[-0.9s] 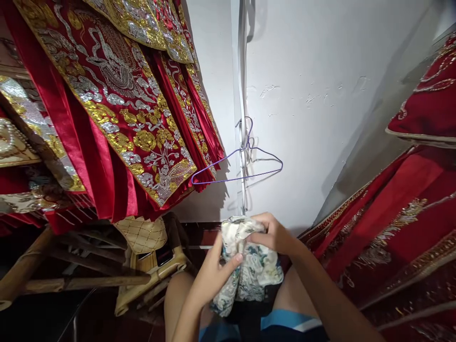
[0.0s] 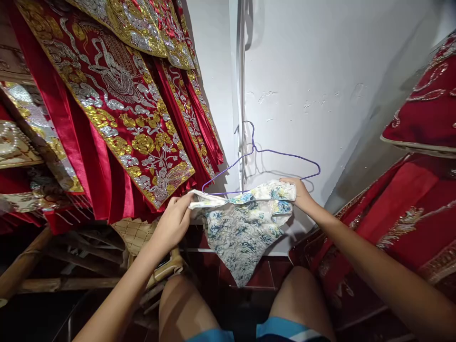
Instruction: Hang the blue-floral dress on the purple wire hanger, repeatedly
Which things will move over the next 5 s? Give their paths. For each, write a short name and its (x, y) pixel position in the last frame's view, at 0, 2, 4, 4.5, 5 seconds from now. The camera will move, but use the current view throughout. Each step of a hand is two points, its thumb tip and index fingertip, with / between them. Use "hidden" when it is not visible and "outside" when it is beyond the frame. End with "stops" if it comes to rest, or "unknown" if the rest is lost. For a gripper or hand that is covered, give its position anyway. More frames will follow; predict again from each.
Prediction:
blue-floral white dress: (241, 228) (251, 224) (240, 227) stops
purple wire hanger: (256, 163) (248, 160) (242, 167) stops
left hand: (191, 207)/(198, 198) (211, 162)/(206, 172) (242, 264)/(239, 244) (249, 265)/(244, 248) (244, 260)/(238, 247)
right hand: (276, 192)/(283, 195) (313, 177)/(297, 182) (258, 255)/(262, 256) (254, 258)/(261, 259) (257, 261)/(259, 271)

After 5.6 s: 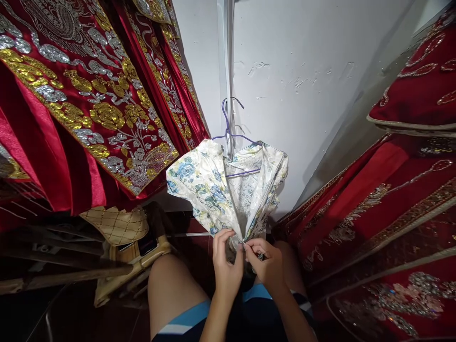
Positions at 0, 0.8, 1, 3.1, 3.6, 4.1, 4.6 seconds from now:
blue-floral white dress: (227, 204) (231, 204) (233, 202) (242, 237) (236, 246) (243, 263) (215, 225)
left hand: (236, 244)/(234, 236) (252, 261)/(252, 271) (251, 263)/(251, 272) (206, 219)/(203, 223) (274, 255)/(283, 273) (231, 241)/(225, 248) (179, 205)/(176, 215)
right hand: (244, 246)/(244, 250) (248, 167)/(247, 170) (242, 143)/(243, 145) (259, 236)/(257, 239) (263, 240)/(248, 247) (247, 241)/(250, 239) (245, 165)/(239, 159)

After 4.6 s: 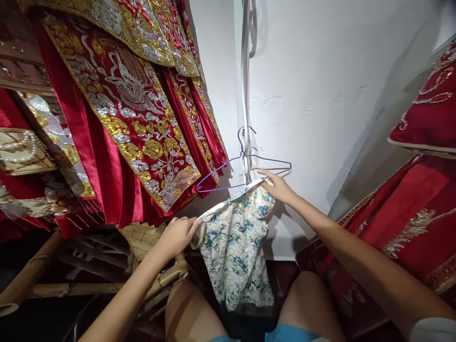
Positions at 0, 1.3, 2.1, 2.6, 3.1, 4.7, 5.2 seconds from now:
blue-floral white dress: (235, 245) (253, 240) (266, 232) (263, 223) (259, 235) (204, 275) (259, 235)
purple wire hanger: (243, 165) (264, 171) (259, 166) (254, 163) (250, 166) (205, 206) (269, 159)
left hand: (202, 222)/(199, 232) (219, 193)/(211, 176) (221, 178)/(219, 187) (210, 179)/(208, 180) (216, 174)/(220, 174) unknown
right hand: (264, 184)/(257, 178) (283, 202)/(283, 208) (301, 185)/(319, 155) (302, 170)/(296, 185) (303, 183)/(284, 183) (271, 213)/(263, 201) (339, 181)/(338, 183)

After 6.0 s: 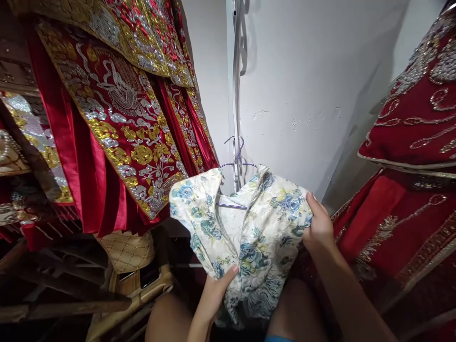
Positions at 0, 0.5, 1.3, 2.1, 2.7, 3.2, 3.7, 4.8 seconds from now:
blue-floral white dress: (242, 242) (239, 240) (235, 235) (243, 224) (243, 232) (243, 222) (247, 221) (260, 265)
left hand: (234, 262)/(227, 246) (245, 273)/(237, 256) (237, 275)/(229, 261) (254, 275)/(257, 280) (237, 216)/(240, 205) (234, 166)/(233, 173) unknown
right hand: (307, 193)/(304, 194) (264, 251)/(263, 250) (260, 257)/(259, 266) (255, 198)/(256, 205) (250, 182)/(251, 185) (242, 207)/(239, 208) (248, 233)/(248, 239) unknown

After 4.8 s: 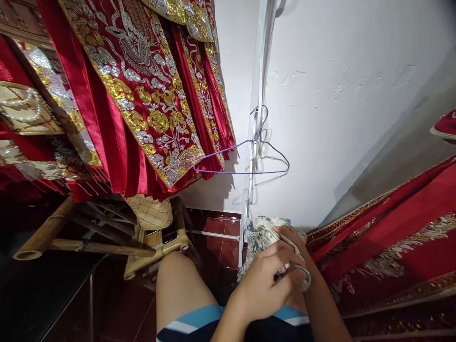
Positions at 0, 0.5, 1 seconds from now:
blue-floral white dress: (271, 242) (292, 286) (261, 231)
left hand: (300, 271)/(310, 276) (278, 248)/(272, 259) (217, 214)/(212, 215)

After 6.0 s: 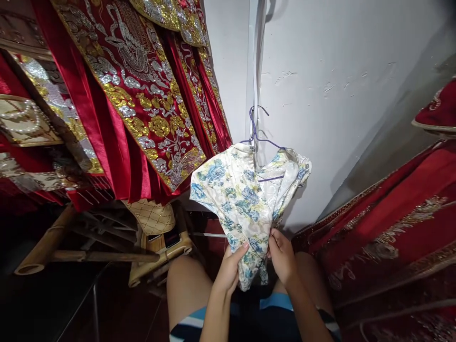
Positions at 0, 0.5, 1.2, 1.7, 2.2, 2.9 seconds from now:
blue-floral white dress: (249, 209) (252, 211) (247, 212) (256, 203) (258, 203) (262, 199)
left hand: (249, 243)/(247, 229) (250, 244)/(249, 230) (234, 236)/(230, 233) (259, 247)/(259, 244) (263, 238)/(260, 245) (256, 161)/(256, 149)
right hand: (267, 234)/(268, 244) (269, 232)/(270, 233) (269, 236)/(271, 250) (259, 244)/(259, 254) (259, 178)/(260, 187) (267, 156)/(268, 165)

